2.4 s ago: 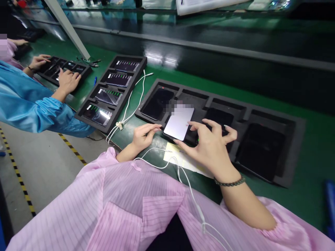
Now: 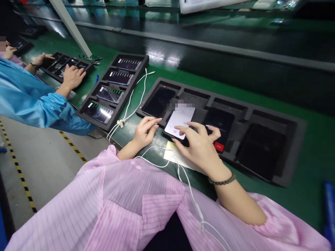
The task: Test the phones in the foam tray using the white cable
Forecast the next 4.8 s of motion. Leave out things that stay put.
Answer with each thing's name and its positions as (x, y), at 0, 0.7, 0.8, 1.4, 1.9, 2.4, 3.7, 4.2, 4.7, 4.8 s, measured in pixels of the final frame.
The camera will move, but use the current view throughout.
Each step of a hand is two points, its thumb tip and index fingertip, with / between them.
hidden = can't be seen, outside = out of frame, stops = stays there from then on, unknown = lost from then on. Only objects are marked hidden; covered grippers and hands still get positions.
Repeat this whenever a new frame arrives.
white earphone cable: (177, 164) (175, 166) (175, 166) (176, 164) (178, 166) (174, 163) (171, 157) stops
left hand: (156, 125)/(162, 120) (158, 139)/(160, 141) (163, 148)/(160, 149) (146, 132)/(145, 137) (138, 116)/(135, 120) (142, 120)/(135, 124) (147, 122)/(139, 126) (147, 122)/(138, 126) (145, 121)/(136, 126) (145, 120)/(136, 125)
right hand: (177, 136)/(175, 132) (181, 138)/(180, 132) (179, 139)/(177, 133) (171, 120)/(174, 119) (158, 103)/(168, 104) (159, 90)/(170, 94) (167, 92)/(172, 99) stops

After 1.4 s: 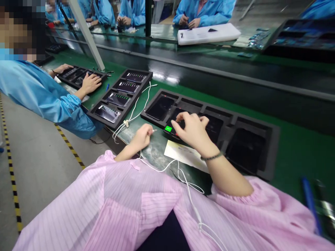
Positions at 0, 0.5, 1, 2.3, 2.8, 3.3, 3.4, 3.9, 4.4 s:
white earphone cable: (175, 160) (177, 163) (173, 158) (171, 152) (169, 151) (169, 151) (169, 151) (170, 153) (171, 153)
left hand: (149, 132)/(148, 135) (143, 118)/(140, 121) (146, 120)/(140, 123) (150, 123)/(143, 126) (151, 122)/(142, 126) (149, 121)/(141, 125) (148, 120)/(140, 125) (150, 114)/(138, 119) (150, 115)/(140, 120)
right hand: (172, 121)/(174, 120) (160, 108)/(169, 110) (162, 98)/(170, 102) (168, 100)/(172, 107) (167, 99)/(172, 106) (168, 100)/(172, 107) (169, 100)/(171, 107) (169, 100)/(171, 107) (156, 107)/(153, 108)

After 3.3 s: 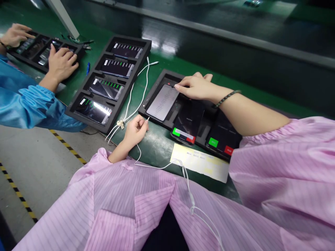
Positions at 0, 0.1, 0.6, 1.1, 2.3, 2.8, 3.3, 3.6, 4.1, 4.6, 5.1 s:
white earphone cable: (177, 161) (177, 161) (178, 162) (180, 163) (191, 169) (189, 167) (185, 161) (188, 161) (193, 178) (169, 186) (153, 172)
left hand: (149, 121)/(139, 127) (148, 120)/(138, 125) (150, 111)/(134, 118) (151, 115)/(137, 120) (169, 138)/(160, 141) (160, 135)/(151, 138) (147, 123)/(141, 127) (144, 122)/(138, 127) (196, 217)/(185, 224) outside/(151, 249) (141, 202)/(126, 190)
right hand: (173, 87)/(176, 95) (173, 87)/(175, 95) (173, 86)/(175, 96) (158, 100)/(153, 99) (277, 158)/(276, 162) (276, 147)/(274, 156) (304, 171)/(267, 160) (300, 166)/(276, 145) (214, 139)/(201, 130) (179, 98)/(173, 96) (172, 102)/(167, 99)

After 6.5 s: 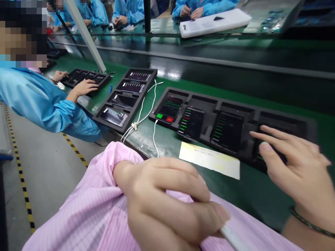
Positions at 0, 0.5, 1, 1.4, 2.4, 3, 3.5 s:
white earphone cable: (156, 145) (166, 154) (176, 162) (180, 169) (172, 152) (189, 176) (189, 176)

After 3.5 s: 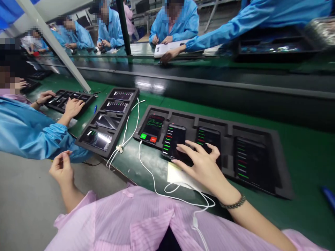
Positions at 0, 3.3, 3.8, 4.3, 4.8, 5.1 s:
black adapter cable with USB drive: hidden hidden hidden (116, 175) (138, 188) (158, 179)
right hand: (176, 156)/(175, 147) (153, 144)/(155, 135) (152, 145)/(155, 137) (141, 173)/(134, 159) (153, 189)/(164, 198) (165, 186)/(161, 172)

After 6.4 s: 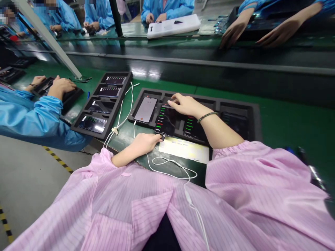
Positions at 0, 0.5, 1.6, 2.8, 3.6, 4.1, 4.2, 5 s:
white earphone cable: (173, 166) (173, 166) (173, 166) (198, 213) (155, 169) (159, 161) (159, 161) (151, 159)
black adapter cable with USB drive: (161, 139) (163, 140) (164, 138) (164, 138) (162, 139) (166, 139) (166, 139) (148, 149)
left hand: (159, 140)/(156, 142) (161, 140)/(157, 143) (170, 160)/(168, 150) (197, 222)/(195, 224) (162, 138)/(156, 139) (167, 141)/(161, 143) (167, 141)/(162, 143) (138, 124)/(136, 128)
right hand: (168, 103)/(169, 101) (167, 104)/(167, 104) (180, 105)/(177, 103) (173, 119)/(169, 117) (162, 142)/(170, 119) (166, 107)/(170, 105) (167, 108)/(171, 107) (147, 115)/(145, 112)

